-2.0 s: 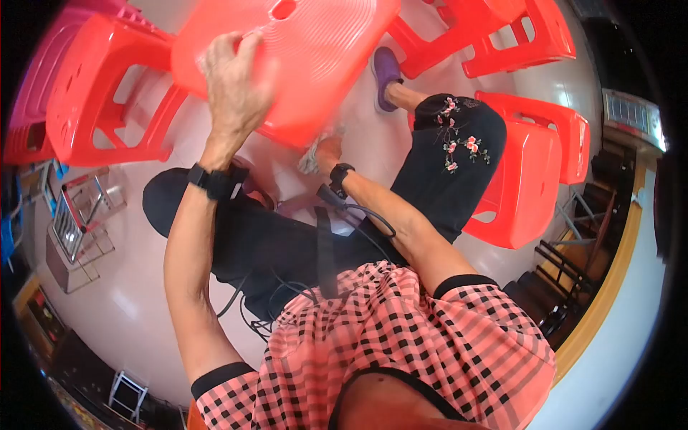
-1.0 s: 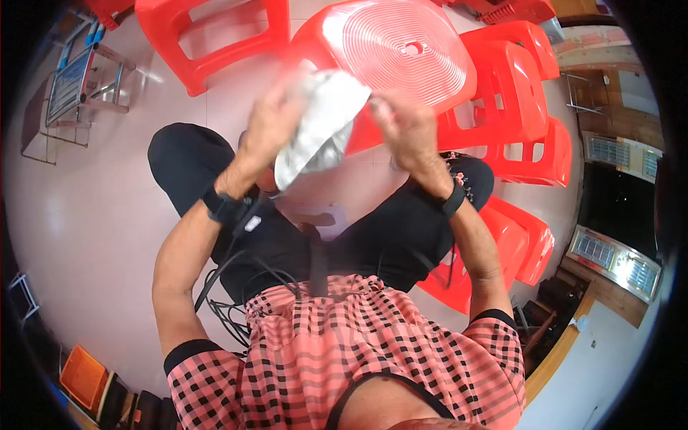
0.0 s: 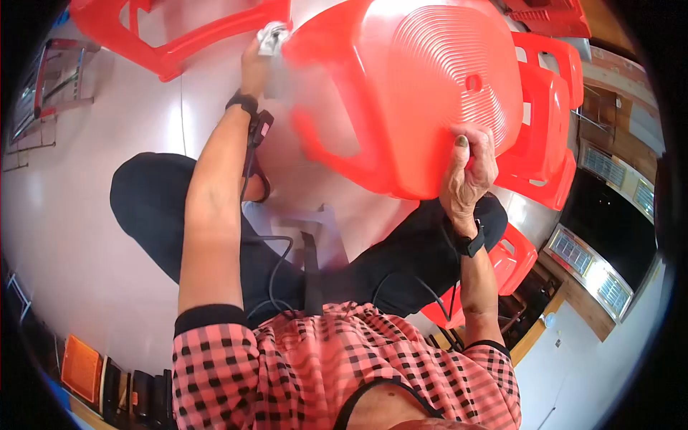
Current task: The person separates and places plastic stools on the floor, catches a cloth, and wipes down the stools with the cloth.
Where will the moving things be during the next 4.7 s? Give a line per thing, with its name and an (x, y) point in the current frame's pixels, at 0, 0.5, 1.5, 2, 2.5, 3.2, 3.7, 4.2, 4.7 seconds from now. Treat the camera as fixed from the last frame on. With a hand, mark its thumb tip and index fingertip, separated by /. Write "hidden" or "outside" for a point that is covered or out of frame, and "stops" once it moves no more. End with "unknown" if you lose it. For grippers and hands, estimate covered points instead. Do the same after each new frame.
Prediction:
grey-white cloth: (273, 41) (276, 90) (353, 48) outside (390, 117) outside outside (311, 67) (312, 113)
red plastic stool with ringed one-hole seat: (414, 97) (418, 95) (445, 74) (452, 80) (431, 63) (440, 70) (433, 71) (430, 77) (435, 79)
left hand: (274, 43)/(275, 35) (289, 93)/(285, 84) (352, 36)/(344, 12) outside (383, 109)/(381, 80) outside (333, 0)/(329, 3) (317, 80)/(314, 75) (316, 114)/(319, 111)
right hand: (462, 135)/(457, 128) (457, 114)/(455, 108) (447, 91)/(451, 90) (453, 97)/(461, 97) (473, 88)/(482, 66) (475, 96)/(491, 76) (474, 98)/(489, 76) (477, 95)/(491, 77) (478, 92)/(491, 75)

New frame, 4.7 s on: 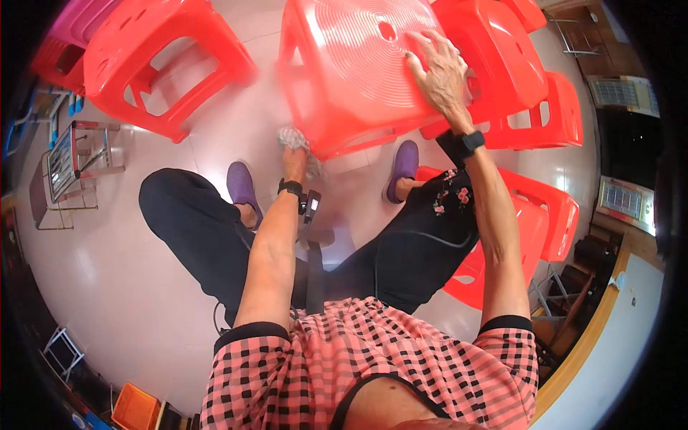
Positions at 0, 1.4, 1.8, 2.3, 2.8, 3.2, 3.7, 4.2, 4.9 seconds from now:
grey-white cloth: (295, 142) (306, 132) (345, 102) outside (423, 51) (418, 49) (370, 8) (380, 65) (367, 54)
red plastic stool with several holes in seat: (163, 67) (163, 67) (163, 67) (163, 67) (163, 67) (163, 67) (163, 67) (163, 67) (161, 44)
left hand: (298, 141)/(302, 138) (317, 130)/(315, 120) (356, 131)/(344, 109) (373, 15)/outside (397, 84)/(419, 63) (400, 52)/(422, 37) (368, 35)/(372, 20) (379, 61)/(396, 34) (130, 62)/(142, 57)
right hand: (409, 57)/(412, 34) (421, 60)/(428, 39) (424, 61)/(432, 43) (429, 61)/(436, 40) (484, 61)/(490, 57) (484, 60)/(486, 58) (484, 59)/(486, 58) (400, 73)/(409, 49) (393, 67)/(397, 39)

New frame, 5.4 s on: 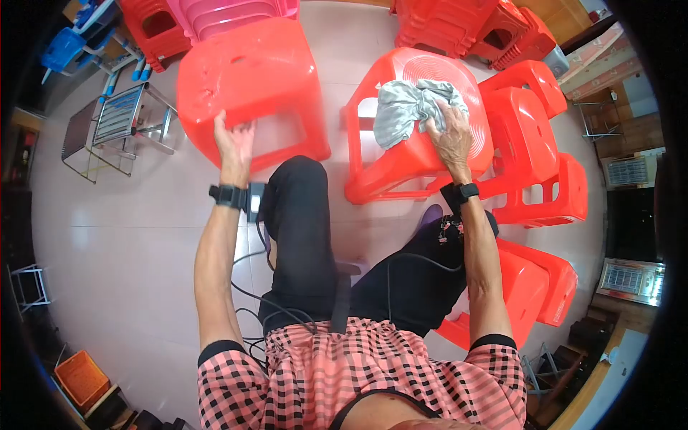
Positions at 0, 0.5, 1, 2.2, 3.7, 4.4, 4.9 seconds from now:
grey-white cloth: (414, 107) (414, 108) (304, 86) (279, 43) (291, 93) (350, 137) (352, 104)
red plastic stool with several holes in seat: (253, 91) (263, 118) (257, 116) (255, 115) (255, 119) (261, 118) (266, 114)
left hand: (222, 111)/(233, 106) (245, 178)/(246, 168) (187, 149)/(192, 144) (181, 157)/(191, 150) (189, 158)/(192, 150) (197, 154)/(200, 148) (265, 151)/(255, 124)
right hand: (431, 120)/(438, 101) (430, 119)/(438, 103) (304, 103)/(304, 79) (278, 49)/(266, 37) (303, 128)/(295, 105) (345, 155)/(351, 142) (349, 127)/(353, 107)

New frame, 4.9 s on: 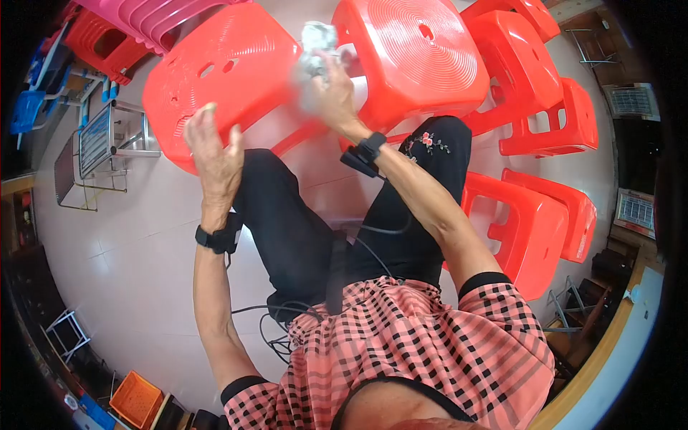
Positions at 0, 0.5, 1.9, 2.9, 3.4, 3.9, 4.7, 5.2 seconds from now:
grey-white cloth: (316, 52) (286, 137) (267, 85) (200, 37) (260, 73) (280, 148) (153, 150) (163, 241)
red plastic stool with several holes in seat: (226, 88) (207, 105) (207, 90) (191, 90) (192, 93) (179, 107) (154, 136) (161, 130)
left hand: (230, 126)/(212, 102) (209, 107)/(192, 93) (205, 114)/(187, 100) (201, 118)/(184, 100) (201, 121)/(183, 100) (193, 114)/(179, 97) (144, 166)/(141, 147) (158, 253)/(154, 241)
right hand: (319, 77)/(318, 55) (291, 136)/(285, 121) (264, 102)/(261, 92) (196, 35)/(202, 39) (258, 84)/(263, 76) (275, 144)/(278, 134) (150, 148)/(142, 127) (164, 124)/(163, 106)

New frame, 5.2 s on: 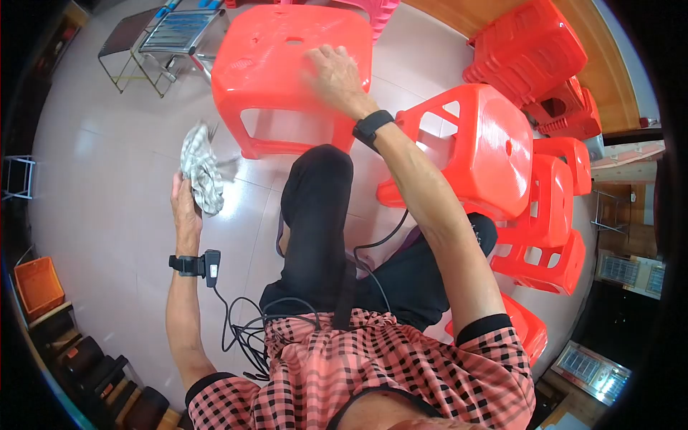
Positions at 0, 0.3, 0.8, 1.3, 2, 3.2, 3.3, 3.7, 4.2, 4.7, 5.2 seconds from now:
grey-white cloth: (202, 169) (206, 186) (258, 119) (268, 160) (244, 80) (265, 135) (272, 157) (299, 193) (402, 195) (394, 207) (392, 204)
red plastic stool with several holes in seat: (292, 75) (298, 82) (329, 88) (310, 94) (311, 86) (323, 88) (329, 85) (351, 93) (390, 113) (367, 100) (299, 78)
left hand: (191, 176)/(192, 162) (191, 185)/(191, 173) (249, 138)/(240, 110) (279, 174)/(274, 165) (238, 62)/(246, 57) (269, 139)/(269, 136) (269, 152)/(270, 148) (301, 175)/(301, 166) (415, 189)/(421, 170) (400, 145)/(409, 138) (318, 93)/(322, 83)
right hand: (301, 74)/(311, 59) (315, 74)/(325, 64) (371, 92)/(371, 88) (372, 91)/(368, 85) (372, 91)/(366, 86) (374, 90)/(371, 85) (375, 89)/(373, 85) (377, 91)/(378, 85) (406, 193)/(413, 170) (418, 197)/(420, 189) (417, 194)/(422, 184)

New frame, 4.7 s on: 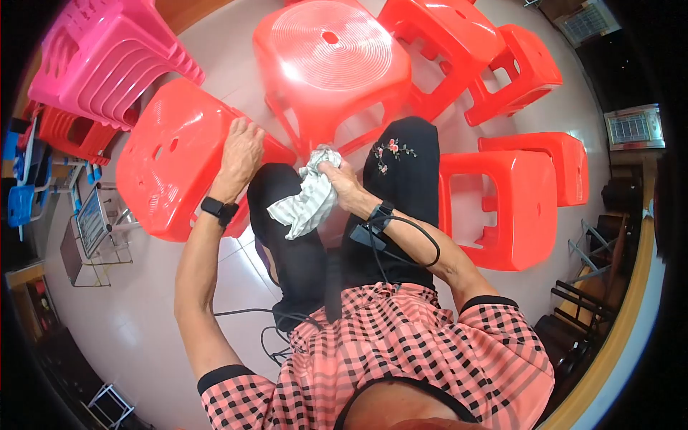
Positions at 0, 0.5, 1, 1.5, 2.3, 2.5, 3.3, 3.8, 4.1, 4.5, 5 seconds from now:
grey-white cloth: (308, 197) (306, 195) (311, 191) (308, 107) (308, 114) (312, 119) (316, 149) (259, 36) (245, 80) (238, 71) (205, 74)
red plastic stool with ringed one-hole seat: (331, 70) (331, 70) (331, 70) (297, 94) (240, 120) (241, 120) (243, 112) (237, 113) (223, 114) (224, 119) (224, 123)
red plastic stool with several holes in seat: (188, 159) (150, 195) (128, 196) stops
left hand: (258, 146)/(259, 133) (178, 179)/(174, 169) (268, 91)/(276, 98) (237, 111)/(262, 115) (190, 144)/(196, 144) (190, 143)/(194, 144) (176, 147)/(176, 144) (176, 145)/(179, 145) (175, 142)/(179, 140) (172, 139)/(180, 135) (170, 139)/(186, 142)
right hand: (318, 166)/(315, 156) (316, 164)/(316, 149) (320, 160)/(322, 155) (283, 153)/(282, 118) (315, 100)/(322, 84) (316, 108)/(326, 99) (318, 143)/(315, 138) (265, 36)/(255, 34) (256, 124)/(244, 114) (251, 74)/(231, 70) (173, 90)/(169, 84)

